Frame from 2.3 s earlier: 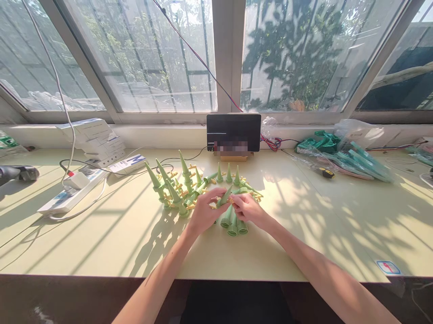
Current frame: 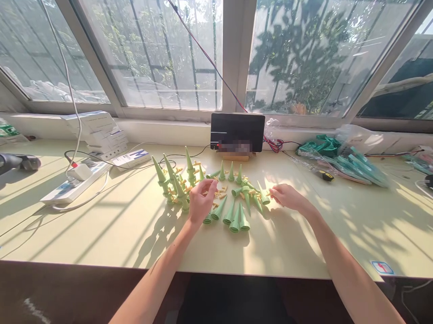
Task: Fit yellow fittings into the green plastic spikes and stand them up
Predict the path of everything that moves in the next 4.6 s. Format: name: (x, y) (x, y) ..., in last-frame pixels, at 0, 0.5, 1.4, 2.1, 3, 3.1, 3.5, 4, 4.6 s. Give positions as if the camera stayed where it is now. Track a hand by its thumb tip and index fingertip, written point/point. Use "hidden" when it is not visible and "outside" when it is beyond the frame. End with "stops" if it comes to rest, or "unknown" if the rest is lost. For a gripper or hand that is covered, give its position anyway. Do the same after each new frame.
green plastic spike: (244, 219) (244, 219) (245, 214) (221, 182) (210, 181) (211, 181) (211, 178) (220, 176) (225, 183)
left hand: (217, 183)/(218, 186) (217, 183)/(219, 187) (218, 183)/(219, 188) (229, 191)/(227, 191) (215, 184)/(218, 178) (216, 184)/(218, 178) (215, 183)/(217, 178) (222, 185)/(224, 180) (227, 188)/(228, 179)
right hand: (270, 189)/(278, 201) (270, 194)/(270, 198) (244, 215)/(243, 205) (224, 199)/(224, 180) (223, 188)/(223, 189) (222, 189)/(222, 189) (224, 187)/(218, 186) (237, 187)/(229, 184) (235, 187)/(230, 190)

